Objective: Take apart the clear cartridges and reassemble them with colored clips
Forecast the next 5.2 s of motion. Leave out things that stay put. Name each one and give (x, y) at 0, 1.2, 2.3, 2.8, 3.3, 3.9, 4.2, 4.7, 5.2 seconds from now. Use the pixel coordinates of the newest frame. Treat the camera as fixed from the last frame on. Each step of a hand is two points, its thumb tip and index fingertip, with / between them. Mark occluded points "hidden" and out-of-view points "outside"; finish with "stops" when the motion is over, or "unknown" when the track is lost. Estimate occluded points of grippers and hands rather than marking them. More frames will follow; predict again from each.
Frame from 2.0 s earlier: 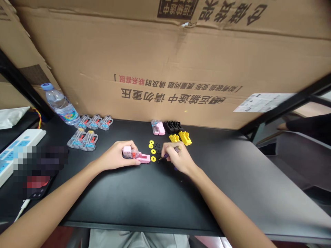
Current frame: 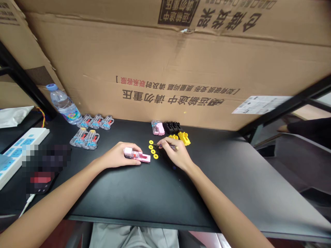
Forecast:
pink plastic clip: (144, 158) (145, 158) (145, 158) (144, 158) (144, 159) (141, 152) (142, 152) (143, 153) (143, 149)
purple precision screwdriver: (168, 147) (167, 151) (166, 156) (164, 156) (164, 154) (165, 152) (161, 157) (161, 158) (164, 150)
left hand: (141, 163)/(142, 155) (143, 163)/(143, 155) (141, 162)/(144, 146) (143, 166)/(143, 154) (142, 164)/(142, 155) (139, 158)/(139, 149) (139, 159)/(140, 149) (139, 159)/(141, 149) (140, 157)/(140, 145)
right hand: (162, 141)/(158, 146) (156, 142)/(153, 148) (154, 157)/(148, 155) (154, 158)/(148, 156) (150, 153)/(147, 156) (151, 149)/(149, 153) (148, 157)/(145, 156) (149, 158)/(145, 158) (150, 146)/(151, 155)

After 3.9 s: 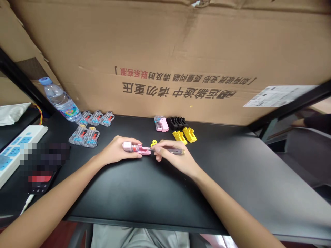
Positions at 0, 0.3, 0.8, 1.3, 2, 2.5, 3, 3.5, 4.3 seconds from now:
clear cartridge with pink cap: (130, 147) (131, 149) (132, 150) (133, 148) (131, 145) (124, 137) (124, 137) (125, 138) (122, 136)
pink plastic clip: (144, 150) (145, 150) (145, 151) (145, 147) (145, 148) (139, 139) (134, 136) (136, 138) (134, 132)
purple precision screwdriver: (170, 151) (165, 156) (166, 157) (169, 148) (168, 151) (170, 150) (159, 154) (166, 151) (173, 148)
small pink ring: hidden hidden hidden hidden hidden (139, 157) (141, 148) (148, 149) (150, 148)
left hand: (142, 156)/(141, 146) (141, 158)/(142, 147) (141, 158)/(143, 147) (142, 155)/(142, 143) (142, 156)/(141, 138) (137, 143)/(131, 139) (133, 139)/(128, 136) (134, 142)/(130, 138) (131, 138)/(127, 134)
right hand: (155, 147)/(152, 152) (152, 156)/(147, 155) (152, 157)/(147, 157) (154, 144)/(154, 154) (155, 149)/(152, 156) (154, 148)/(157, 149) (149, 153)/(147, 152) (158, 148)/(153, 152) (163, 145)/(157, 148)

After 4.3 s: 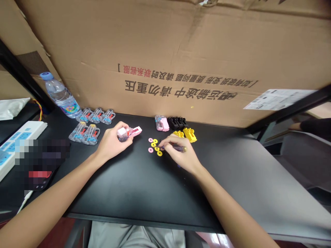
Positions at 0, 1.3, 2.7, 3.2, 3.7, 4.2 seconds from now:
clear cartridge with pink cap: (124, 134) (144, 139) (131, 130) (129, 139) (116, 135) (103, 130)
pink plastic clip: (136, 131) (150, 147) (171, 139) (178, 136) hidden hidden
clear cartridge with pink cap: (159, 122) (159, 122) (159, 122) (159, 122) (159, 122) (150, 124)
pink plastic clip: (165, 124) (165, 124) (165, 124) (165, 124) (164, 123) (158, 127)
purple precision screwdriver: (174, 148) (165, 154) (181, 138) (185, 132) hidden hidden
left hand: (132, 137)/(128, 133) (148, 149)/(147, 140) (135, 136)/(131, 131) (129, 139)/(125, 135) (128, 141)/(128, 143) (127, 137)/(130, 120)
right hand: (164, 144)/(158, 147) (153, 151)/(150, 150) (174, 135)/(177, 142) (180, 128)/(182, 133) (159, 124)/(167, 124) (153, 130)/(155, 125)

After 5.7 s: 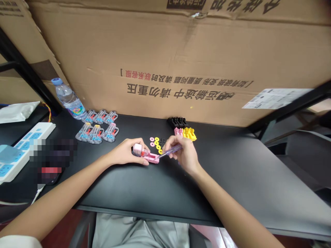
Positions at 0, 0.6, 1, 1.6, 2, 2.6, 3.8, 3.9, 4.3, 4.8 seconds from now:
purple precision screwdriver: (171, 151) (176, 150) (172, 140) (172, 141) (171, 142) (191, 139) (168, 144) (168, 144) (175, 140) (167, 146)
left hand: (149, 166)/(141, 153) (149, 167)/(143, 153) (149, 161)/(144, 148) (149, 157)/(146, 148) (149, 157)/(145, 148) (149, 158)/(147, 144) (148, 158)/(144, 148) (149, 159)/(143, 148) (148, 160)/(142, 149) (145, 164)/(138, 151)
right hand: (173, 134)/(166, 150) (176, 137)/(169, 152) (171, 133)/(165, 140) (161, 142)/(158, 142) (161, 141)/(156, 143) (181, 135)/(176, 131) (158, 142)/(156, 151) (158, 141)/(158, 154) (167, 135)/(164, 143) (160, 146)/(159, 154)

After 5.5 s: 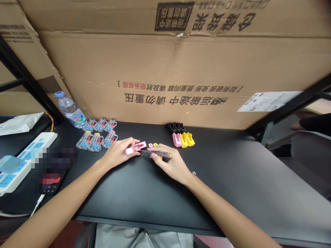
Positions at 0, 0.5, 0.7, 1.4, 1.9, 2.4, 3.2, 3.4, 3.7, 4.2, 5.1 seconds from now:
clear cartridge with pink cap: (130, 149) (133, 154) (133, 154) (126, 147) (124, 142) (129, 143) (140, 144) (140, 146) (140, 146) (139, 145) (131, 144)
pink plastic clip: (141, 145) (141, 147) (141, 147) (138, 142) (136, 138) (142, 144) (149, 152) (147, 154) (148, 156) (149, 151) (168, 136)
purple precision screwdriver: (158, 154) (158, 153) (156, 153) (154, 154) (167, 148) (173, 142) (155, 152) (156, 156) (157, 153) (160, 150) (186, 130)
left hand: (140, 153)/(131, 150) (140, 154)/(133, 152) (140, 153)/(134, 151) (135, 149)/(129, 147) (133, 144)/(128, 143) (140, 147)/(134, 139) (143, 153)/(142, 145) (142, 154)/(142, 147) (142, 154)/(143, 146) (142, 150)/(143, 142) (134, 143)/(134, 137)
right hand: (152, 153)/(147, 150) (151, 152)/(147, 152) (149, 153)/(145, 152) (147, 153)/(143, 157) (161, 149)/(162, 158) (167, 138)/(162, 144) (146, 154)/(147, 154) (146, 157)/(146, 157) (149, 151)/(147, 147) (149, 148)/(151, 151) (183, 132)/(180, 132)

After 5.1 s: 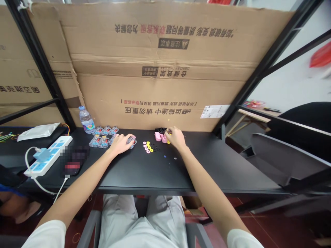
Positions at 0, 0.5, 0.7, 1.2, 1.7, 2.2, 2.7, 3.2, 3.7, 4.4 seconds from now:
clear cartridge with pink cap: (131, 141) (131, 143) (132, 142) (124, 133) stops
purple precision screwdriver: (169, 131) (171, 135) (171, 134) (170, 133) (170, 132) (185, 136) (182, 138) (178, 140) stops
left hand: (133, 141)/(133, 138) (135, 141)/(135, 141) (134, 145)/(135, 144) (132, 144)/(131, 136) (129, 142)/(129, 136) (136, 146)/(137, 142) (140, 148)/(138, 141) (139, 147)/(136, 140) stops
right hand: (167, 132)/(166, 133) (154, 135)/(157, 135) (152, 135)/(155, 137) (156, 137)/(154, 135) (161, 132)/(160, 134) (181, 134)/(179, 135) unknown

